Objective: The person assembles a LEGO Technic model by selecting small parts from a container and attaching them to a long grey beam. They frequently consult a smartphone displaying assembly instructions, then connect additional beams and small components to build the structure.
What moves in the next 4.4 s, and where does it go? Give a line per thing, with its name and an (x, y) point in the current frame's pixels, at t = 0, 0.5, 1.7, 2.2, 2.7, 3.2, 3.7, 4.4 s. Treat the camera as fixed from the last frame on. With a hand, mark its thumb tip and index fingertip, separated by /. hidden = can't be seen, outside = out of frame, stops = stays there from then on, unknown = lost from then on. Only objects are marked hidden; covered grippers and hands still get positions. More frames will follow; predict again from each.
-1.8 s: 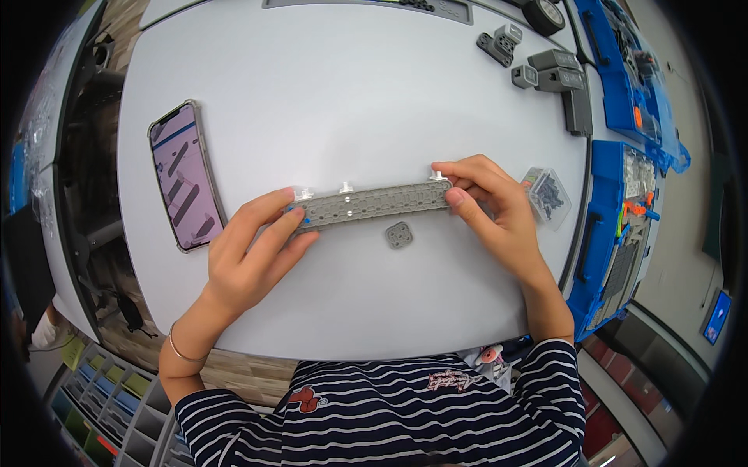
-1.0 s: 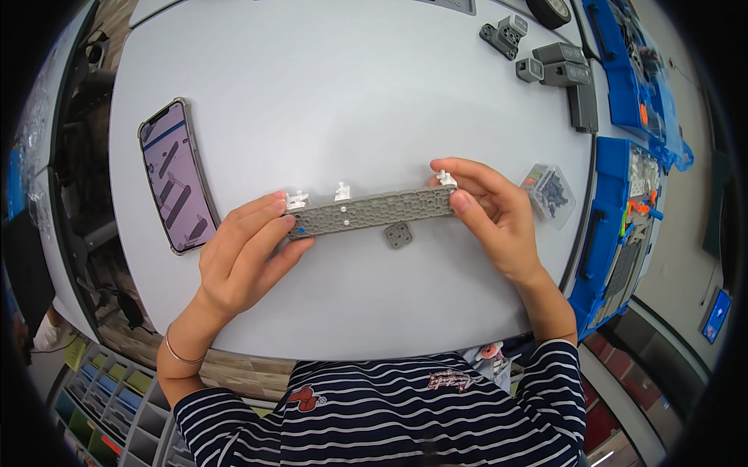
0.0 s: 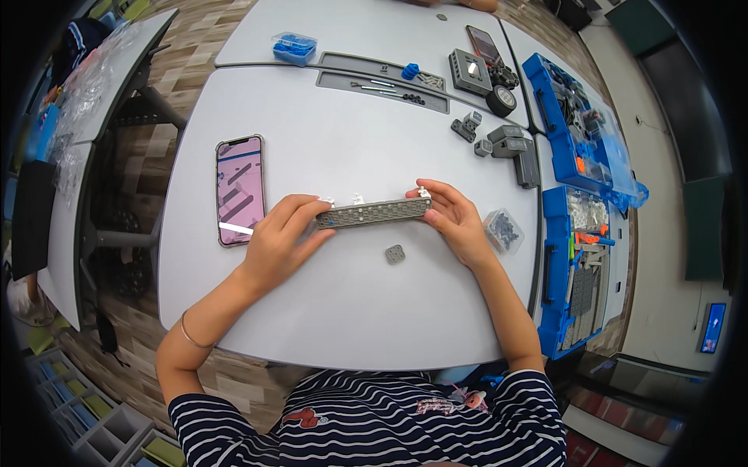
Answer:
long grey beam assembly with white connectors: (374, 212) (374, 212) (389, 216) (389, 215) (390, 215) (390, 214) (388, 214) (371, 230)
left hand: (330, 232)/(326, 207) (330, 229)/(326, 194) (214, 209)/(227, 195) (223, 204)/(241, 184) (215, 199)/(241, 179) (220, 204)/(240, 189) (210, 194)/(229, 177) (339, 256)/(339, 209)
right hand: (423, 214)/(416, 182) (427, 216)/(422, 183) (435, 223)/(428, 195) (435, 223)/(428, 195) (436, 223)/(428, 195) (435, 222)/(428, 196) (433, 223)/(426, 196) (430, 220)/(418, 201)

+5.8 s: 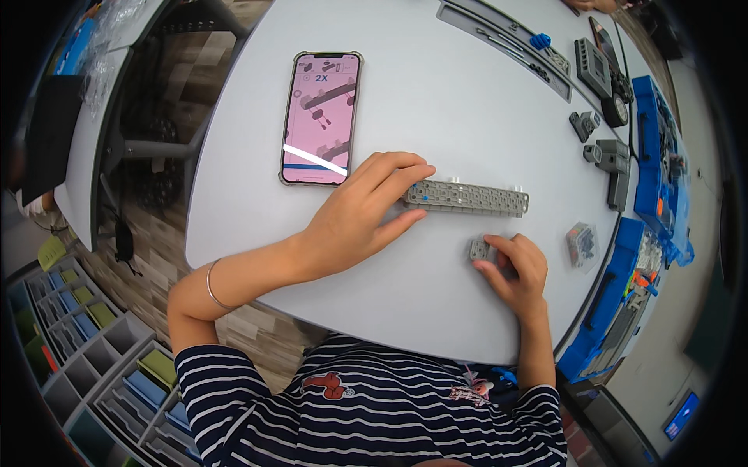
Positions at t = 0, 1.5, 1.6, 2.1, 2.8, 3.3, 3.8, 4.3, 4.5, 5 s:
small grey square plate: (480, 250) (423, 227) (423, 228) (416, 199) (428, 206) (392, 170) (327, 168) (341, 169) (341, 172) (344, 179)
left hand: (415, 218)/(432, 172) (421, 255)/(430, 211) (421, 255)/(429, 211) (402, 223)/(418, 179) (412, 221)/(434, 191) (389, 191)/(385, 155) (327, 184)/(319, 151) (339, 183)/(339, 143) (340, 188)/(340, 146) (347, 198)/(342, 154)
right hand: (474, 264)/(488, 242) outside outside outside outside outside (487, 409)/(481, 369) outside (485, 462)/outside (472, 461)/outside

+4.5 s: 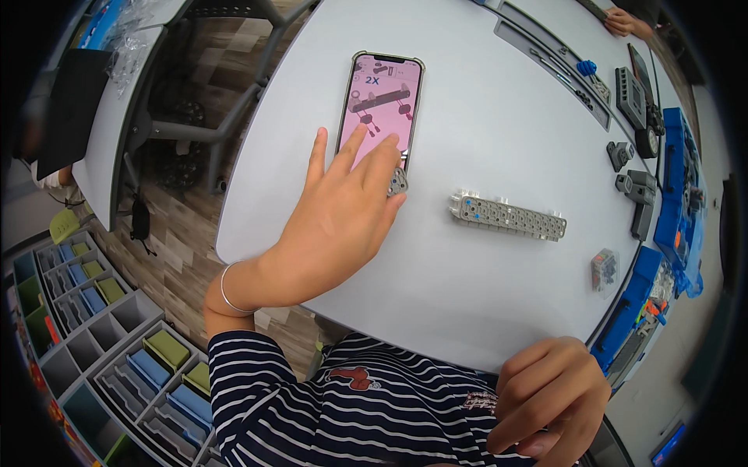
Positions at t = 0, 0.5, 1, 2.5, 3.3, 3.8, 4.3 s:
small grey square plate: (397, 182) (401, 190) (404, 184) (356, 115) (341, 115) (310, 77) (352, 86)
left hand: (391, 196)/(396, 154) (398, 207)/(397, 163) (396, 204)/(402, 152) (363, 125)/(354, 99) (351, 125)/(340, 102) (321, 82)/(319, 65) (358, 92)/(355, 65)
right hand: (529, 466)/outside (519, 466)/outside (508, 462)/outside outside outside outside (553, 442)/(563, 438)

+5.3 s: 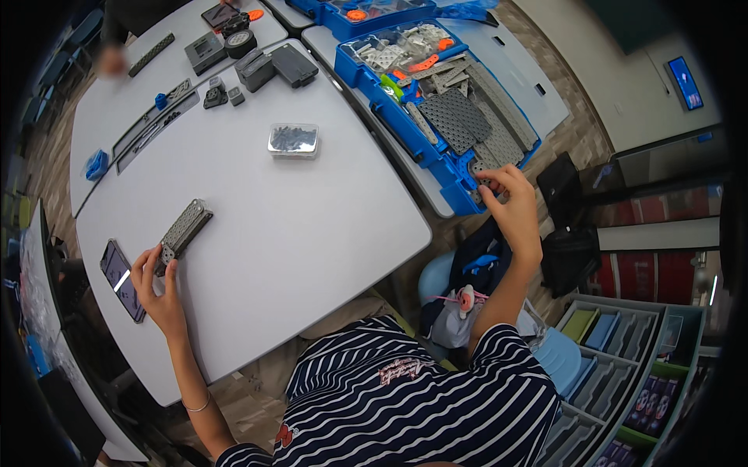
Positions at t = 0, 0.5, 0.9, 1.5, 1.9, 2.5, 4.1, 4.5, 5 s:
small grey square plate: (167, 255) (165, 255) (165, 254) (165, 255) (165, 254) (169, 255) (171, 255) (172, 256) (257, 266)
left hand: (171, 262)/(159, 247) (168, 262)/(156, 247) (167, 262)/(156, 248) (167, 262)/(156, 248) (168, 262)/(157, 248) (173, 263)/(162, 249) (177, 263)/(163, 249) (185, 258)/(170, 245) (253, 275)/(245, 253)
right hand: (482, 191)/(481, 179) (480, 199)/(487, 188) (480, 198)/(486, 189) (492, 199)/(480, 192) (480, 199)/(481, 189) (485, 200)/(484, 190) (491, 200)/(490, 187) (503, 183)/(500, 174) (491, 194)/(487, 185)

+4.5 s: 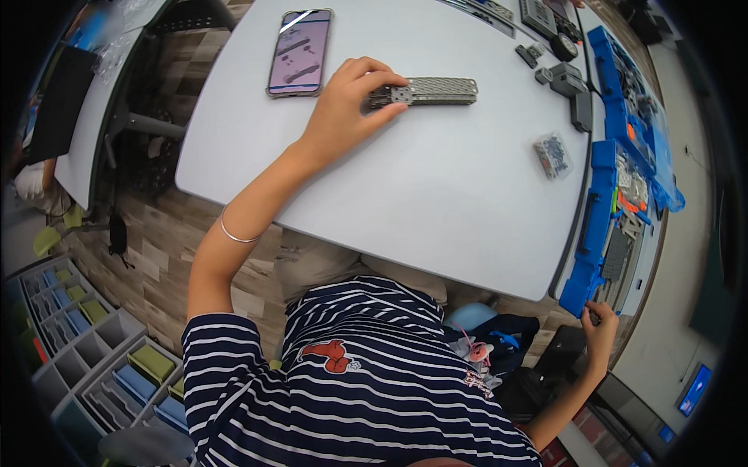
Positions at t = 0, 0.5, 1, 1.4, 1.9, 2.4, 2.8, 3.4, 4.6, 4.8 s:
small grey square plate: (401, 95) (459, 192) (496, 198) stops
small stack of grey square plates: hidden (586, 318) (579, 322) (575, 326) (575, 346) (578, 344) (584, 329) (575, 342) hidden hidden
left hand: (400, 109)/(402, 85) (442, 191)/(462, 173) (558, 301)/(583, 297) (552, 304)/(573, 298) (569, 305)/(572, 300) (571, 303)/(578, 302) (572, 303)/(577, 301) (575, 299)/(579, 293) (547, 312)/(573, 308) (556, 313)/(572, 307)
right hand: (587, 312)/(590, 306) (580, 312)/(583, 304) (576, 311)/(580, 305) (573, 312)/(579, 307) (575, 326)/(582, 320) (578, 322)/(586, 318) (583, 314)/(588, 311) (576, 327)/(581, 315) (569, 315)/(576, 300) (573, 310)/(577, 302)

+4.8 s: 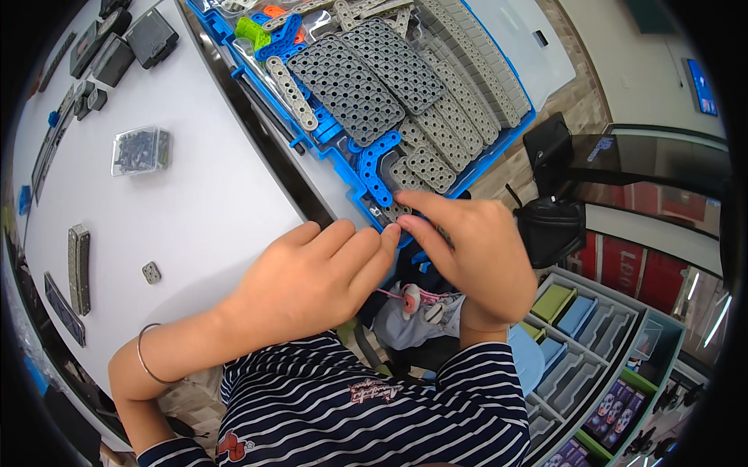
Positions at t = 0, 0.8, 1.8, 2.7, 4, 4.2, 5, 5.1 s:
small stack of grey square plates: hidden hidden hidden (504, 229) (135, 268) (110, 302) (89, 304) (87, 304)
left hand: (361, 269)/(385, 233) (374, 219)/(387, 196) (362, 271)/(354, 224) (403, 214)/(385, 202) (51, 114)/(53, 106) (121, 339)/(96, 317) (138, 321)/(121, 315) (139, 322)/(123, 316)
right hand: (405, 222)/(405, 199) (407, 227)/(407, 210) (405, 231)/(415, 221) (501, 232)/(489, 183) (142, 274)/(125, 257) (110, 306)/(103, 287) (105, 290)/(98, 289) (112, 280)/(103, 279)

